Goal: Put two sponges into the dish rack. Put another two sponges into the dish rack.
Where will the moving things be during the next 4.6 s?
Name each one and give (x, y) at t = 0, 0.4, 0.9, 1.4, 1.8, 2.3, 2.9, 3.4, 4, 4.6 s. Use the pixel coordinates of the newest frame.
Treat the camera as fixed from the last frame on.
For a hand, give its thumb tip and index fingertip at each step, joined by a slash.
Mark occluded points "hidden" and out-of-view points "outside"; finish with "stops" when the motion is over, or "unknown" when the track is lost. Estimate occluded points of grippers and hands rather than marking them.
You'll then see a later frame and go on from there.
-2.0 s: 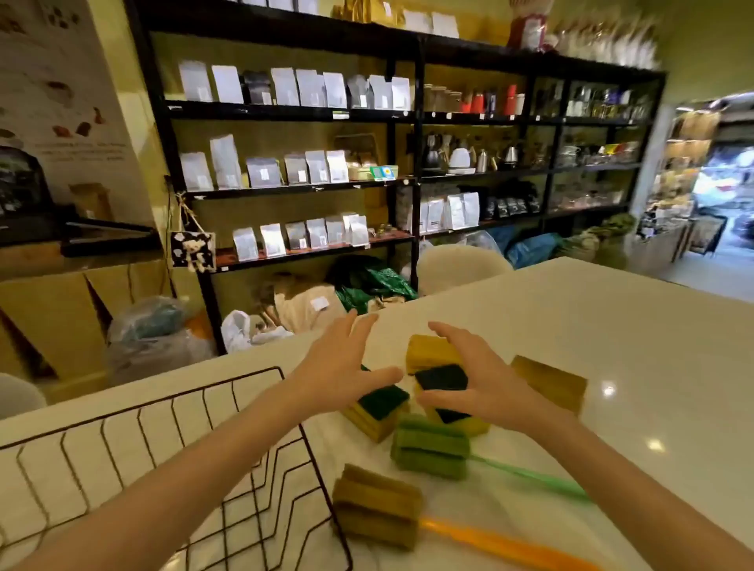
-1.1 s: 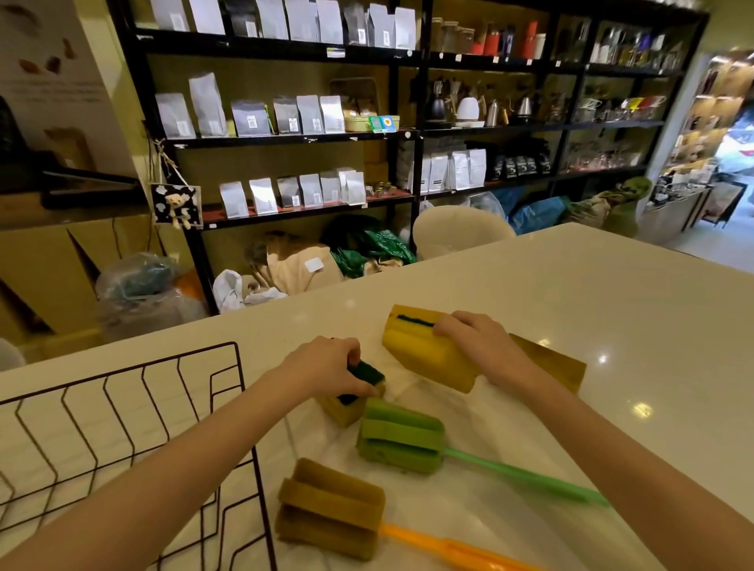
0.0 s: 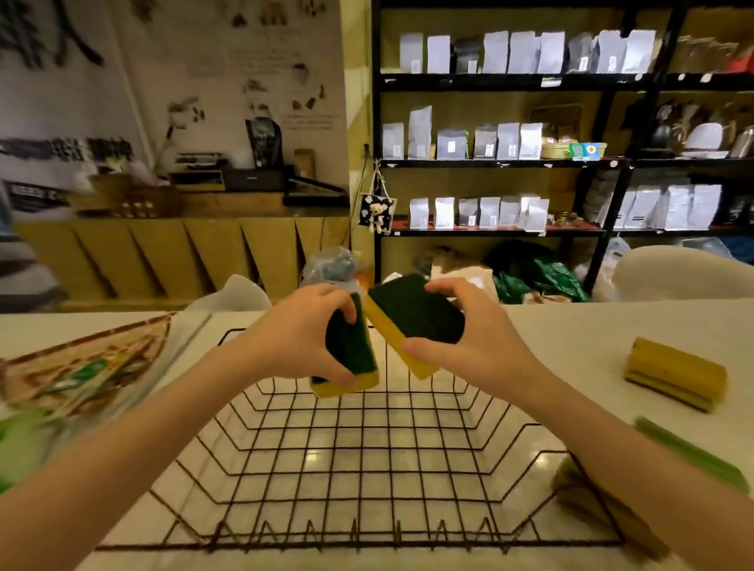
yellow sponge with green scouring pad: (345, 350) (260, 409) (259, 411) (258, 414) (257, 418) (277, 390) stops
yellow sponge with green scouring pad: (412, 323) (337, 379) (330, 406) (328, 405) (330, 405) (328, 412) stops
yellow sponge with green scouring pad: (675, 373) (675, 373) (675, 373) (675, 373) (675, 373) (675, 373) (675, 373) (659, 371) (658, 375) (669, 377)
left hand: (358, 380)/(361, 320) (275, 437)/(292, 381) (272, 432)/(293, 386) (275, 432)/(294, 389) (285, 430)/(296, 389) (485, 351)/(487, 304) outside/(753, 344) (728, 409)/(727, 369) (693, 389)/(729, 375) (700, 378)/(725, 366)
right hand: (400, 339)/(420, 277) (309, 401)/(354, 333) (284, 426)/(342, 367) (293, 395)/(339, 369) (336, 401)/(341, 371) (475, 355)/(459, 319) outside outside outside outside

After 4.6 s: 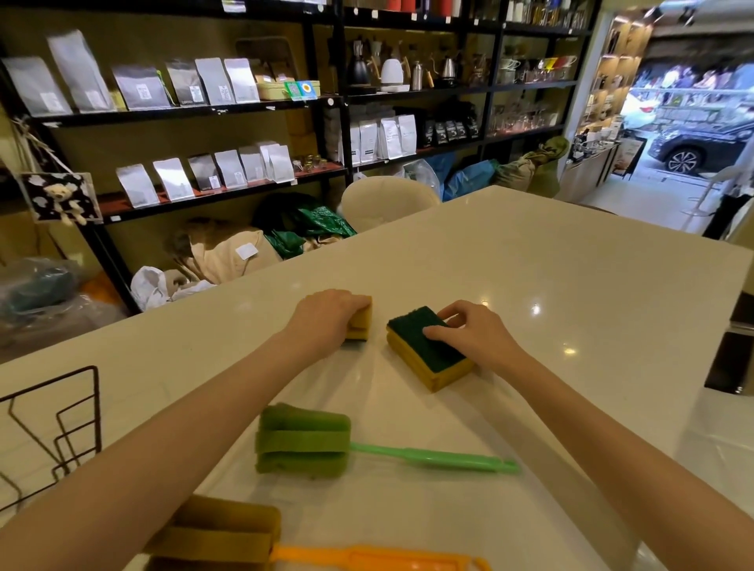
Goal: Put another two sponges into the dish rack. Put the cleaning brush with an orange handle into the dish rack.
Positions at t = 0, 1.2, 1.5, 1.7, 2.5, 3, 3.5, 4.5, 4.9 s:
yellow sponge with green scouring pad: (344, 318) (350, 359) (350, 358) (352, 358) (81, 383) outside outside outside outside
yellow sponge with green scouring pad: (430, 347) (430, 351) (430, 349) (431, 350) (176, 358) outside outside outside outside
left hand: (348, 318)/(367, 297) (362, 379)/(380, 316) (358, 384)/(368, 327) (361, 383)/(368, 331) (74, 419)/(99, 324) outside outside outside outside/(13, 445)
right hand: (422, 323)/(434, 313) (438, 377)/(392, 320) (447, 374)/(403, 328) (435, 376)/(403, 332) (194, 387)/(138, 318) outside outside outside outside

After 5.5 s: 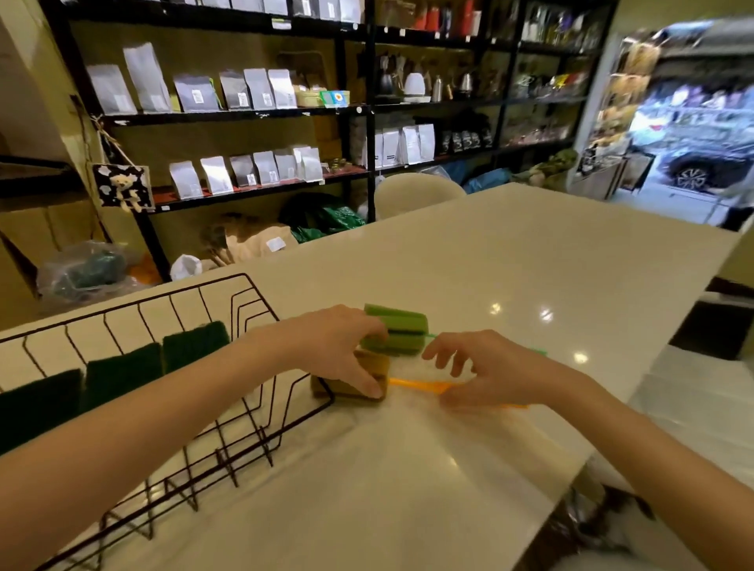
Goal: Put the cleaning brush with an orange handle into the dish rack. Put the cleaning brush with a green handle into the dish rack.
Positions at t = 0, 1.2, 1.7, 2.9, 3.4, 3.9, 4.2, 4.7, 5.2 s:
sponge brush with orange handle: (401, 383) (173, 342) (55, 480) (98, 491) stops
sponge brush with green handle: (434, 337) (434, 337) (434, 337) (434, 337) (434, 337) (433, 334) (433, 336) (395, 299) (221, 313)
left hand: (388, 388)/(394, 337) (93, 377)/(113, 307) outside (117, 431)/(135, 374) (363, 321)/(362, 250) (411, 346)/(414, 305) (393, 332)/(414, 304) (356, 303)/(370, 264) (150, 341)/(166, 273)
right hand: (437, 400)/(419, 358) (213, 346)/(200, 327) (80, 472)/(61, 459) (154, 424)/(120, 396) (370, 311)/(349, 276) (458, 351)/(440, 325) (457, 341)/(442, 335) (417, 301)/(407, 298) (249, 308)/(234, 305)

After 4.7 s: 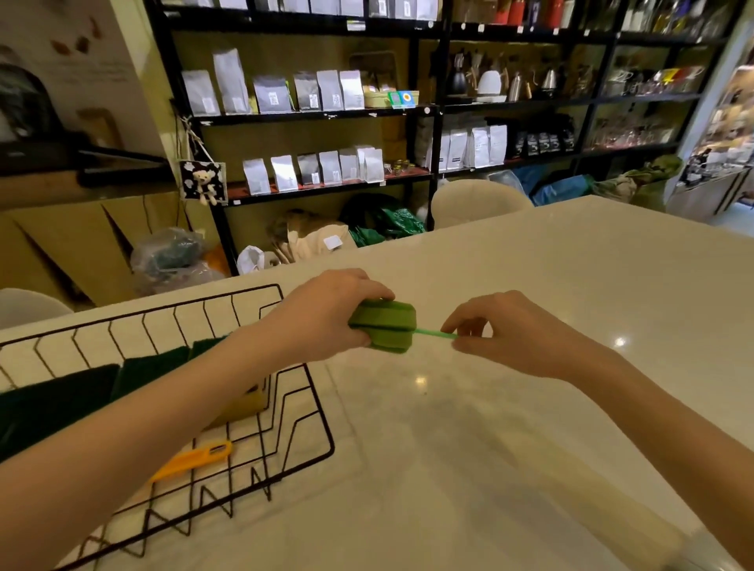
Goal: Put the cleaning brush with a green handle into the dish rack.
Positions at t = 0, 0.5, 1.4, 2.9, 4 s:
sponge brush with green handle: (425, 332) (135, 354) outside (26, 493) (89, 529)
left hand: (379, 334)/(400, 291) (159, 359)/(182, 291) outside (1, 518)/(50, 474) (71, 542)/(110, 511)
right hand: (449, 339)/(438, 333) (261, 333)/(249, 327) (41, 357)/(23, 348) (185, 459)/(159, 409) (172, 477)/(181, 456)

